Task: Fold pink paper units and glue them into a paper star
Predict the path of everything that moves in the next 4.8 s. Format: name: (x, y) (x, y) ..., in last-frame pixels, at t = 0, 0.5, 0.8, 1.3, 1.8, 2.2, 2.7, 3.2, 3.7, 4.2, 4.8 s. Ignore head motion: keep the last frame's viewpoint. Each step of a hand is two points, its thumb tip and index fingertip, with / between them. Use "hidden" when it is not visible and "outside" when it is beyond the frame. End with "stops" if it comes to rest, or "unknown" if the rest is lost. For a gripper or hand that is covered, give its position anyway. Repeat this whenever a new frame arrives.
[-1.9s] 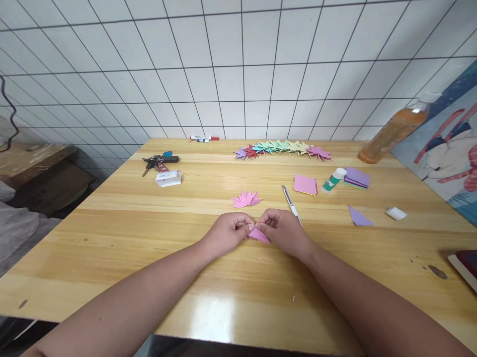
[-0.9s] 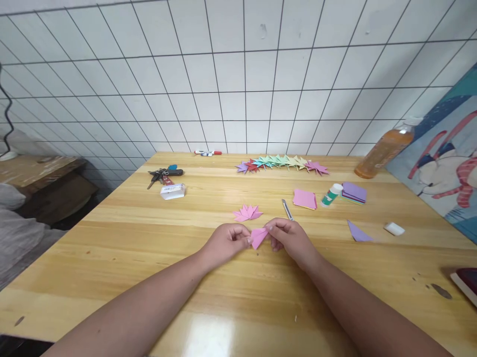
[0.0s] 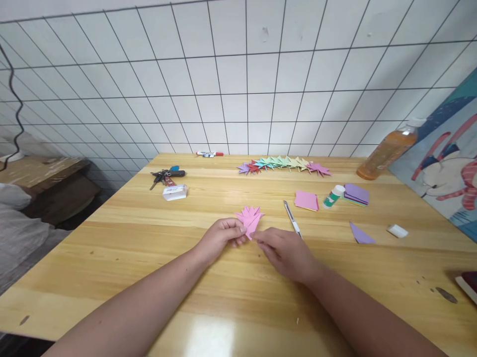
pink folded paper unit: (251, 226) (254, 228) (254, 227) (258, 229) (258, 227) (258, 226) (256, 227) (259, 232) (255, 232) (253, 228) (249, 230)
left hand: (247, 229)/(245, 236) (251, 233)/(248, 241) (255, 236)/(252, 242) (258, 236)/(258, 243) (258, 234)/(256, 242) (254, 234)/(252, 242) (251, 233)/(247, 241) (253, 237)/(249, 244) (257, 229)/(256, 242) (253, 224)/(256, 228) (249, 226)/(251, 232)
right hand: (264, 246)/(250, 239) (261, 247)/(251, 245) (260, 236)/(257, 237) (260, 235)/(260, 238) (259, 235)/(259, 235) (256, 236)/(263, 241) (253, 237)/(255, 237) (256, 236)/(255, 239) (260, 225)/(259, 230) (268, 216)/(266, 218) (262, 221)/(260, 227)

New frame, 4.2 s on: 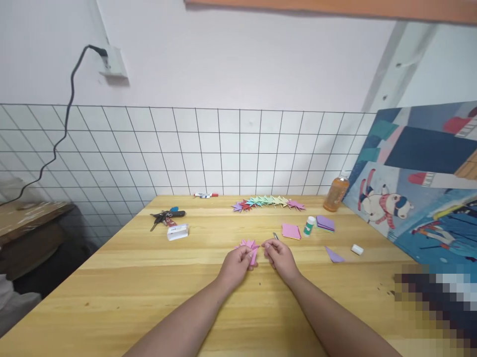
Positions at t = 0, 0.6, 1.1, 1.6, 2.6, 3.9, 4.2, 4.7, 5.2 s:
right hand: (265, 243)/(263, 247) (260, 248)/(259, 255) (260, 251)/(258, 260) (255, 254)/(253, 252) (261, 245)/(258, 251) (256, 257)/(253, 258) (256, 255)/(256, 259) (263, 247)/(264, 256) (263, 248)/(262, 255)

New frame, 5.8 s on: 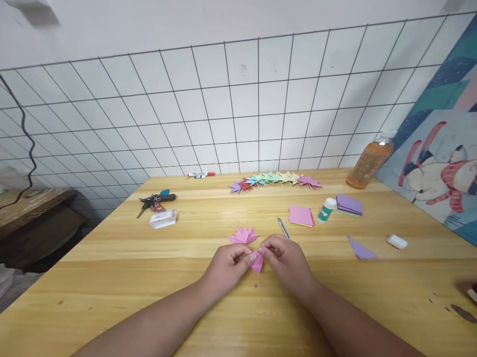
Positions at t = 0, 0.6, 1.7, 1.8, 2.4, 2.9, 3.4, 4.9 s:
pink folded paper unit: (257, 261) (258, 259) (257, 251) (256, 250) (251, 249) stops
left hand: (257, 255)/(256, 267) (251, 251)/(256, 263) (257, 254)/(254, 259) (256, 254)/(253, 258) (255, 250)/(253, 253) (251, 246)/(251, 247) (251, 247)/(252, 245) (258, 253)/(257, 241)
right hand: (263, 249)/(262, 256) (264, 247)/(265, 256) (263, 260)/(256, 240) (266, 261)/(255, 241) (264, 252)/(256, 243) (262, 255)/(252, 250) (261, 252)/(255, 239) (255, 251)/(255, 249)

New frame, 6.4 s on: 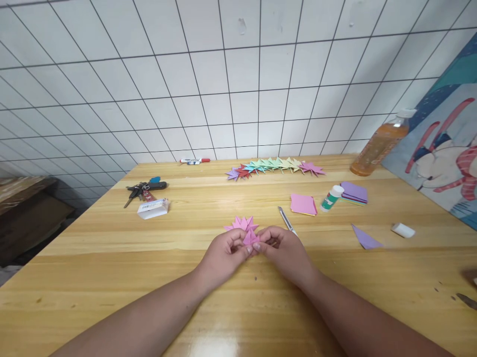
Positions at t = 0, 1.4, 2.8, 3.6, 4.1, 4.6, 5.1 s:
pink folded paper unit: (251, 239) (254, 242) (252, 242) (249, 244) (250, 245) stops
left hand: (258, 247)/(252, 249) (257, 248)/(252, 253) (252, 238)/(251, 238) (251, 239)/(254, 232) (254, 241)/(252, 235) (254, 242)/(253, 236) (253, 240)/(255, 231)
right hand: (253, 244)/(257, 247) (259, 244)/(256, 224) (261, 239)/(255, 227) (263, 240)/(256, 239) (263, 240)/(257, 239) (258, 241)/(254, 239) (261, 244)/(253, 244)

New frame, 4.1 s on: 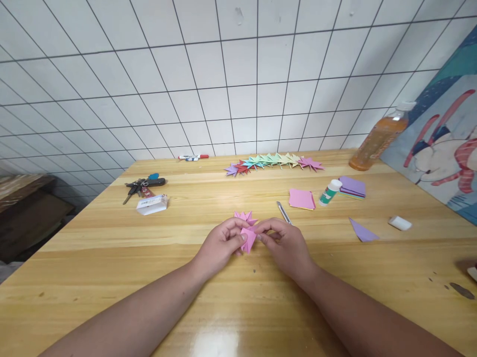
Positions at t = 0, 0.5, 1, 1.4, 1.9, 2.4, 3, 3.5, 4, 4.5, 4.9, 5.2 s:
right hand: (261, 234)/(255, 233) (257, 235)/(252, 233) (259, 238)/(252, 238) (262, 237)/(252, 240) (255, 240)/(255, 246) (258, 236)/(257, 246) (251, 240)/(252, 242) (252, 240)/(254, 246) (254, 238)/(252, 230) (260, 234)/(257, 238) (262, 230)/(255, 229) (257, 235)/(253, 228)

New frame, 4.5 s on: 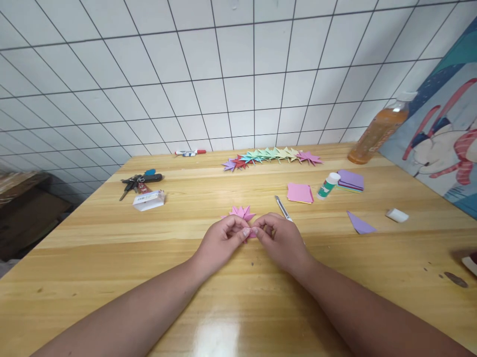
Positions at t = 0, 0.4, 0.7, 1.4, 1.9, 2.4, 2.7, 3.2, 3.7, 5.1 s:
left hand: (253, 230)/(250, 233) (251, 229)/(251, 232) (246, 223)/(248, 228) (246, 225)/(245, 239) (256, 244)/(258, 234) (253, 237)/(253, 244) (254, 237)/(256, 240) (253, 233)/(249, 232) (253, 236)/(252, 242) (251, 232)/(250, 238)
right hand: (257, 228)/(255, 232) (259, 224)/(252, 224) (254, 229)/(251, 222) (250, 233)/(249, 230) (258, 224)/(256, 228) (251, 232)/(252, 233) (251, 228)/(255, 232) (252, 232)/(254, 237) (256, 226)/(261, 235) (250, 236)/(258, 242)

